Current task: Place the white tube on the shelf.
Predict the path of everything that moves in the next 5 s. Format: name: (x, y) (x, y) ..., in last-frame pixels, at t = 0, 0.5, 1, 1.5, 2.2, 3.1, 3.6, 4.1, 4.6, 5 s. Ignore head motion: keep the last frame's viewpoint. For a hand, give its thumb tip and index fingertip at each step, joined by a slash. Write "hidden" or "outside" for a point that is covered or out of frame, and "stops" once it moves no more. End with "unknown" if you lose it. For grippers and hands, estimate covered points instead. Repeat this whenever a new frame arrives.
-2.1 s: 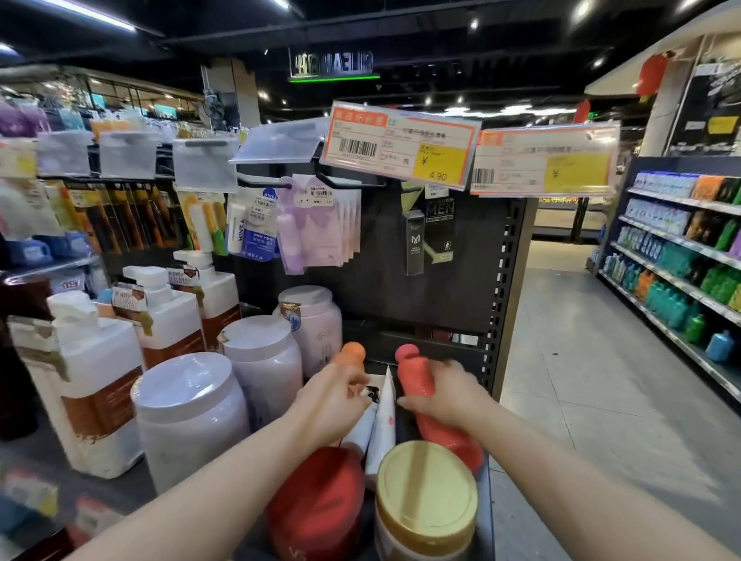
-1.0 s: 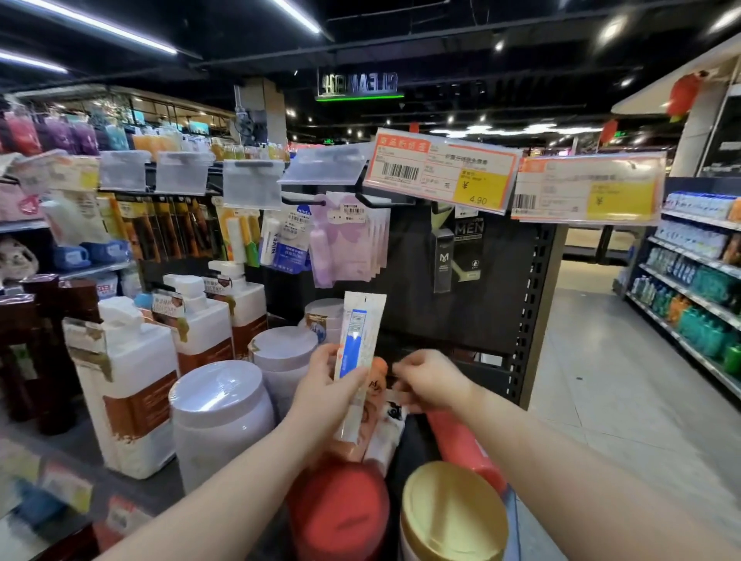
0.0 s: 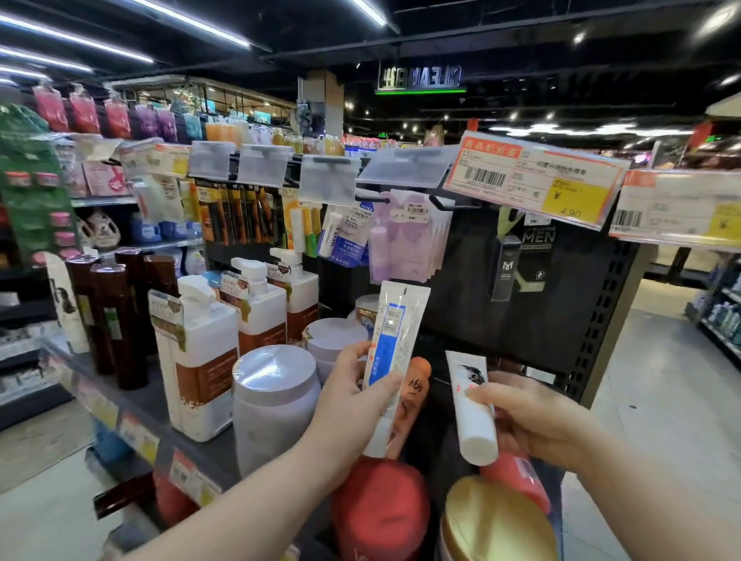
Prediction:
white tube with woman's portrait: (390, 361) (48, 481) outside outside outside (55, 219) (78, 223) (124, 237) (133, 258) (130, 261)
white tube with woman's portrait: (472, 407) (157, 497) outside outside outside (76, 260) (103, 274) stops
left hand: (399, 372)/(388, 342) (128, 483)/(119, 430) outside outside outside (80, 232)/(80, 222) (100, 237)/(102, 228) (137, 258)/(137, 243) (140, 279)/(154, 273) (139, 287)/(146, 277)
right hand: (462, 398)/(453, 391) (222, 481)/(257, 409) outside outside outside (110, 257)/(104, 249) (111, 274)/(135, 271) (114, 230)/(145, 218) (142, 248)/(153, 245) (139, 251)/(149, 249)

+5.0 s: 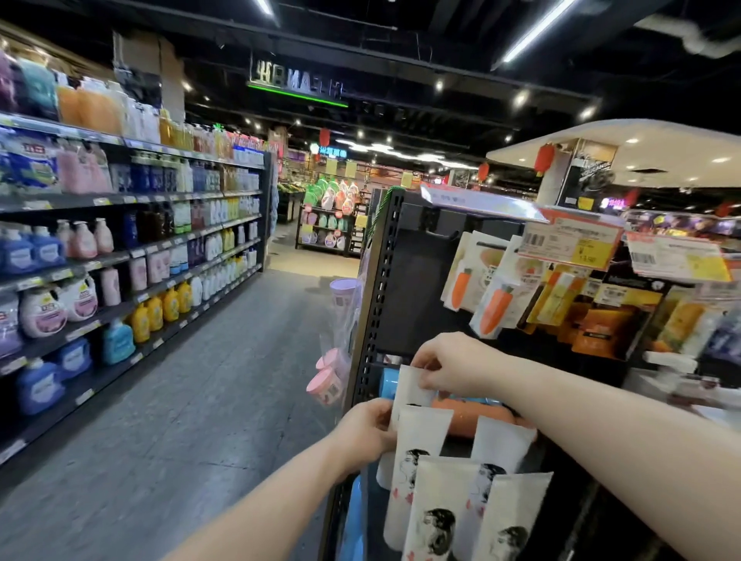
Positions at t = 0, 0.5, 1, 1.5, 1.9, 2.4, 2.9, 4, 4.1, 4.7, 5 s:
left hand: (410, 440)/(414, 419) (408, 441)/(411, 418) (408, 443)/(410, 419) (403, 442)/(402, 413) (392, 356)/(381, 325) (590, 391)/(569, 338) outside outside outside outside outside
right hand: (420, 379)/(408, 367) (421, 375)/(410, 364) (419, 378)/(407, 363) (421, 376)/(411, 352) (425, 357)/(425, 331) (600, 414)/(587, 376) outside outside outside outside outside

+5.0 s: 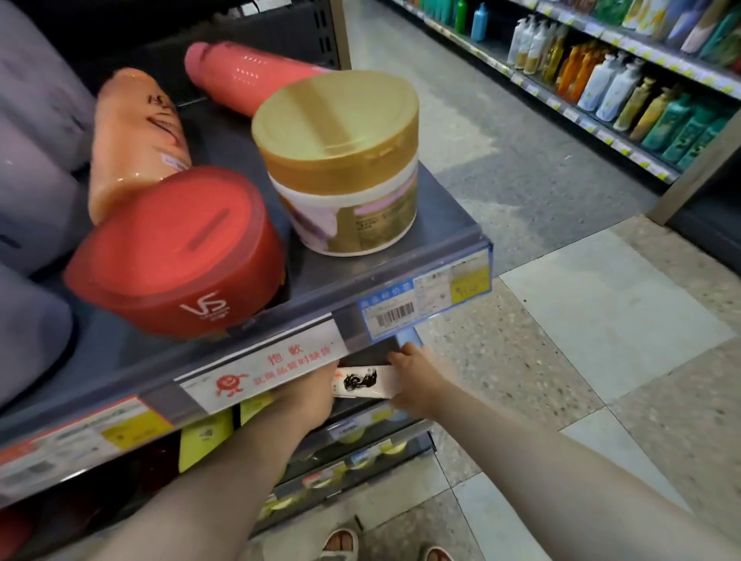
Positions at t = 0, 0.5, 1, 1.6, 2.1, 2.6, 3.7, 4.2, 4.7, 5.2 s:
white tube with woman's portrait: (362, 382) (377, 428) outside hidden hidden hidden hidden outside hidden hidden
left hand: (331, 385)/(335, 357) (365, 470)/(346, 420) outside unknown
right hand: (389, 397)/(388, 369) (395, 414)/(399, 353) outside unknown

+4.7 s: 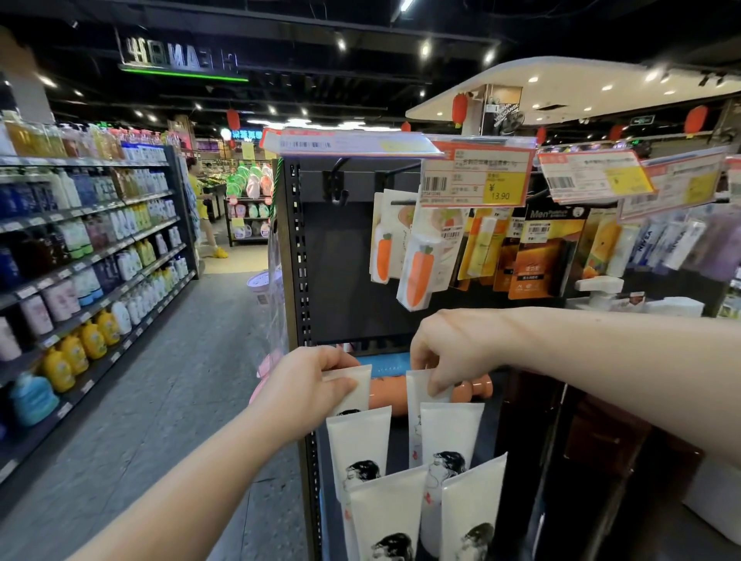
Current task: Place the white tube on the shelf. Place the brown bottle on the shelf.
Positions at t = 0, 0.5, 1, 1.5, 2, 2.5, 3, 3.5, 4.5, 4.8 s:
left hand: (353, 379)/(365, 371) (365, 344)/(364, 323) (437, 355)/(421, 323) outside outside outside outside outside outside outside
right hand: (424, 391)/(413, 375) (398, 357)/(385, 344) (496, 361)/(461, 341) outside outside outside outside outside outside outside

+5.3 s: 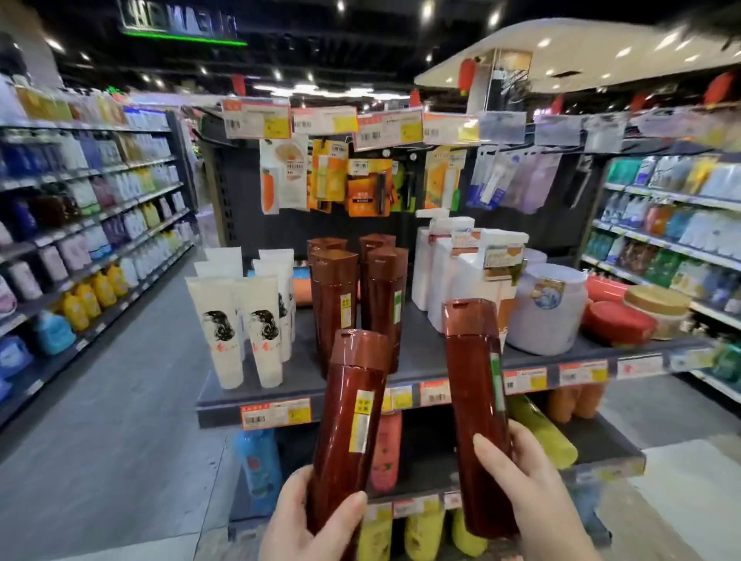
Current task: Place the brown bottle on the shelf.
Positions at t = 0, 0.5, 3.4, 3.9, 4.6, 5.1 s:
brown bottle with yellow label: (350, 440) (340, 325) (319, 250) (312, 252) (296, 260) (292, 265)
brown bottle with green label: (480, 416) (496, 276) (369, 231) (374, 225) stops
left hand: (376, 494)/(346, 472) (374, 368)/(346, 346) (365, 289)/(335, 274) (347, 282)/(320, 269) (328, 303)/(306, 277) (330, 309)/(293, 284)
right hand: (465, 443)/(469, 428) (457, 313)/(472, 265) (367, 249)/(360, 232) (406, 232)/(394, 236) (327, 253)/(295, 243) (321, 251)/(295, 233)

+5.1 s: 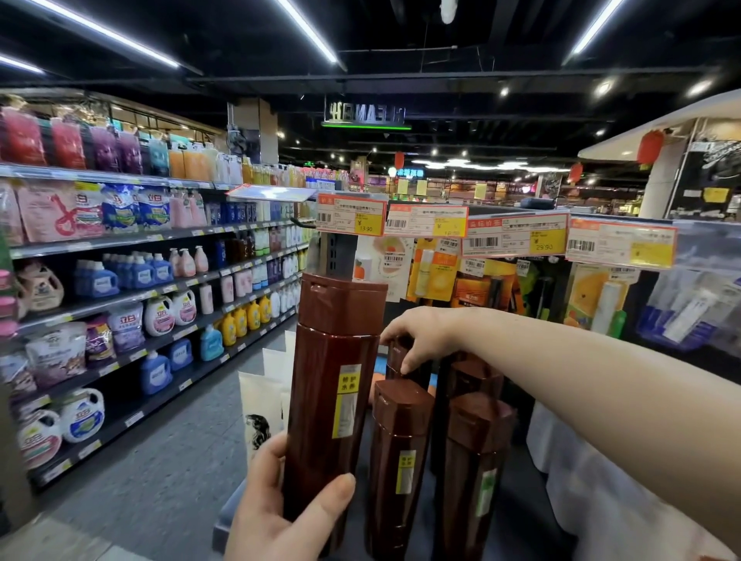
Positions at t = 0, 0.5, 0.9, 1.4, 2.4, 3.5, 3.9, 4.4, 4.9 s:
brown bottle with yellow label: (332, 405) (333, 405) (359, 420) (378, 436) (392, 469) (391, 466) stops
brown bottle with yellow label: (398, 468) (399, 469) (400, 446) (411, 446) hidden (405, 404) stops
brown bottle: (403, 364) hidden hidden hidden hidden (419, 357) (419, 357) (419, 357) hidden
left hand: (358, 500)/(326, 434) (351, 488)/(323, 437) (382, 504)/(343, 446) (397, 514)/(366, 452) (404, 521)/(384, 476) (400, 535)/(369, 476) (396, 548)/(346, 486) outside outside
right hand: (397, 367)/(375, 335) (378, 409)/(377, 373) (398, 412)/(381, 363) (397, 404)/(382, 362) (400, 404)/(394, 372) (447, 436)/(441, 384) (480, 425)/(473, 359) outside outside

